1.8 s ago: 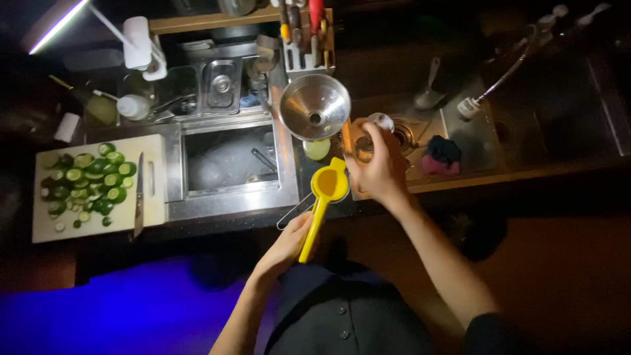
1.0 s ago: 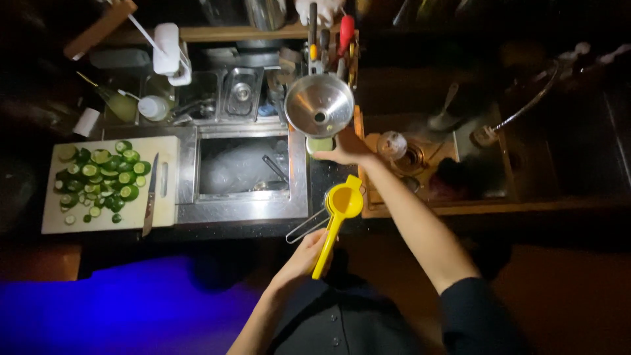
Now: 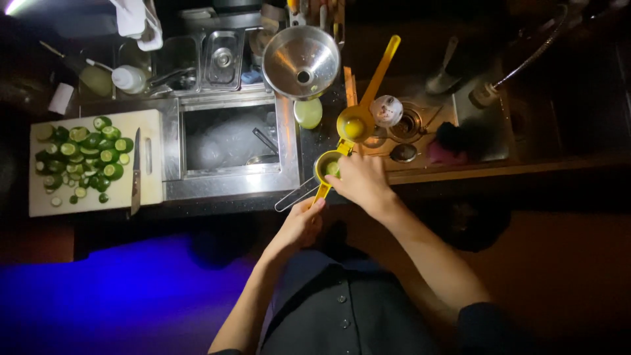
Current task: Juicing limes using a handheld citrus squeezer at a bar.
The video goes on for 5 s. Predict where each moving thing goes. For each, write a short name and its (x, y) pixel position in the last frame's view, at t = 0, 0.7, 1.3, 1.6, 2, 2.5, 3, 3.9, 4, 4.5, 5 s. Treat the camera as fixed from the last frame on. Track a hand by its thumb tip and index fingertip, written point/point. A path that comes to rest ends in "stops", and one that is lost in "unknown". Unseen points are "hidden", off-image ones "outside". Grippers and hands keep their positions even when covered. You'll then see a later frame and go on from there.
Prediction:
yellow citrus squeezer: (332, 166) (332, 164) (342, 159) (338, 166) (343, 162) (361, 162) (353, 160) (347, 174) (348, 172) (364, 166) (357, 175)
lime half: (332, 169) (353, 171) hidden hidden hidden hidden hidden hidden hidden hidden hidden
lime half: (112, 172) (112, 172) (112, 172) (112, 172) (112, 172) (115, 171) (117, 165) (346, 158) (348, 169) (365, 166) hidden
left hand: (321, 199)/(320, 211) (325, 200)/(325, 209) (331, 198)/(334, 209) (329, 206)/(334, 211) (325, 214)/(333, 219) (136, 182)/(128, 176) (138, 174)/(123, 176) (338, 160)/(334, 159) (333, 141)/(334, 136) (360, 119)/(369, 98) (334, 213)/(343, 216)
right hand: (326, 176)/(340, 170) (340, 179)/(340, 170) (491, 252)/(503, 252) (349, 234)/(338, 238) (348, 221)/(339, 233) (353, 223)/(354, 229) (342, 216)/(345, 231) (338, 249)/(352, 238) (340, 245)/(357, 236) (347, 249)/(369, 239) (353, 254)/(355, 240)

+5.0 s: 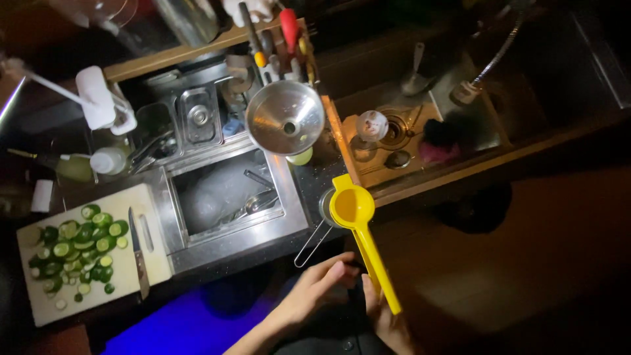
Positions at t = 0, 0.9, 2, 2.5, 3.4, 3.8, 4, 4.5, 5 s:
yellow citrus squeezer: (352, 208) (350, 206) (335, 206) (328, 205) (333, 208) (356, 209) (365, 205) (353, 207) (351, 205)
lime half: (118, 228) (118, 228) (118, 228) (118, 228) (118, 228) (118, 228) (118, 228) (117, 241) (123, 229)
left hand: (341, 263)/(350, 261) (365, 234)/(357, 232) (340, 237)/(339, 241) (337, 234)/(336, 240) (330, 233)/(333, 250) (328, 257)/(332, 255) (242, 265)/(243, 262) (144, 235)/(133, 226) (148, 240)/(129, 230)
right hand: (369, 292)/(367, 277) (383, 274)/(394, 280) (368, 195)/(364, 197) (330, 215)/(342, 208) (442, 244)/(437, 249) (349, 270)/(340, 271) (359, 269)/(352, 274) (361, 266)/(348, 274) (356, 266)/(345, 279)

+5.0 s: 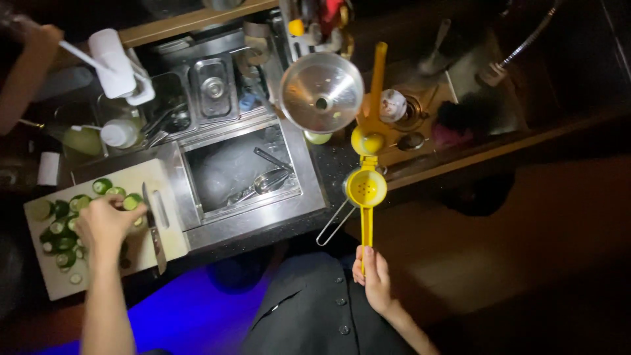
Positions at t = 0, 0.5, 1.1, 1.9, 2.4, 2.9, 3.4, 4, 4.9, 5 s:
yellow citrus squeezer: (367, 187) (359, 189) (354, 190) (343, 193) (357, 196) (354, 193) (356, 196) (352, 196) stops
lime half: (131, 202) (365, 195) (356, 195) hidden hidden hidden hidden (351, 200) outside outside
left hand: (158, 214)/(137, 203) (363, 202)/(358, 189) (349, 130)/(348, 115) (342, 225)/(362, 220) (374, 227)/(373, 231) (370, 221)/(365, 233) (353, 220)/(365, 229) (355, 226)/(355, 232) (351, 216)/(349, 231) (351, 213)/(353, 232)
right hand: (370, 249)/(358, 262) (361, 259)/(350, 266) (353, 254)/(345, 266) unknown

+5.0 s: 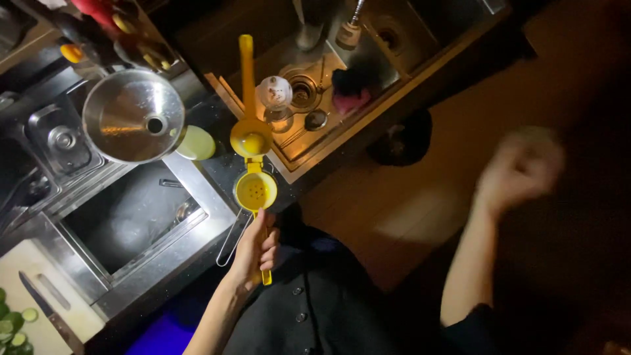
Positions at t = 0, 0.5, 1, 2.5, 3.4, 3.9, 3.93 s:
yellow citrus squeezer: (254, 189) (265, 190) (290, 182) (268, 194) (259, 193) stops
left hand: (260, 210)/(270, 228) (271, 213)/(289, 217) (120, 318)/(128, 309) (271, 204)/(261, 201) (236, 241)/(243, 252) (280, 221)/(290, 216) (284, 221)/(290, 215)
right hand: (495, 181)/(498, 175) (291, 251)/(291, 262) (302, 242)/(302, 244) (285, 265)/(281, 267) (284, 262)/(278, 260) (307, 239)/(290, 246) (306, 242)/(294, 247)

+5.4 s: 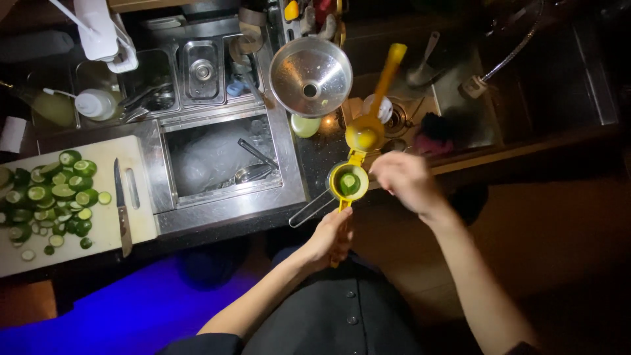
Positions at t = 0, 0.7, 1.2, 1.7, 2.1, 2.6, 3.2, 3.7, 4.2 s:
yellow citrus squeezer: (349, 180) (349, 181) (356, 177) (371, 189) (380, 188) (377, 183) (369, 192) (367, 193) (350, 193)
lime half: (348, 181) (356, 181) (531, 208) hidden hidden hidden hidden hidden hidden
lime half: (87, 197) (87, 197) (87, 197) (87, 197) (87, 197) (103, 206) (384, 198) (376, 196) hidden
left hand: (349, 207)/(347, 220) (350, 208)/(345, 221) (353, 206)/(350, 218) (364, 223)/(365, 228) (174, 221)/(172, 221) (125, 203)/(116, 222) (371, 198)/(362, 190) (387, 128)/(394, 105) (345, 233)/(338, 244)
right hand: (386, 162)/(372, 167) (363, 191)/(370, 181) (506, 237)/(502, 247) (352, 251)/(344, 258) (375, 238)/(361, 258) (371, 235)/(358, 253) (354, 249)/(340, 266) (345, 253)/(339, 267) (343, 260)/(338, 270)

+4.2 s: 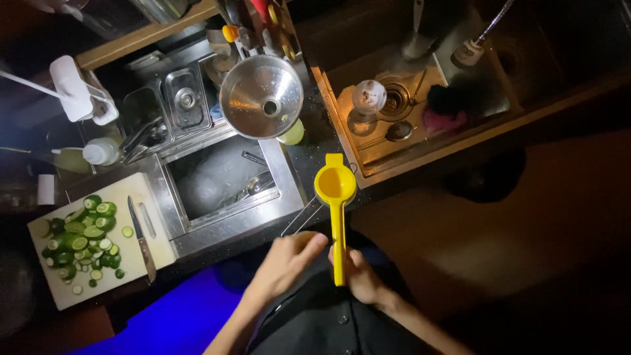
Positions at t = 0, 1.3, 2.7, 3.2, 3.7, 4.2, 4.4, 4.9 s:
yellow citrus squeezer: (335, 184) (331, 186) (326, 178) (326, 179) (334, 181) (361, 179) (366, 179) (371, 177)
lime half: hidden hidden (320, 183) outside hidden hidden hidden hidden
left hand: (318, 231)/(318, 242) (352, 214)/(350, 223) (334, 214)/(336, 216) (331, 213)/(332, 217) (339, 214)/(342, 217) (293, 260)/(302, 258) (161, 243)/(162, 242) (127, 213)/(117, 205)
right hand: (337, 254)/(335, 265) (360, 247)/(371, 249) (333, 188)/(336, 178) outside (377, 235)/(372, 249) (351, 240)/(350, 256) (360, 239)/(363, 257) (361, 237)/(360, 251)

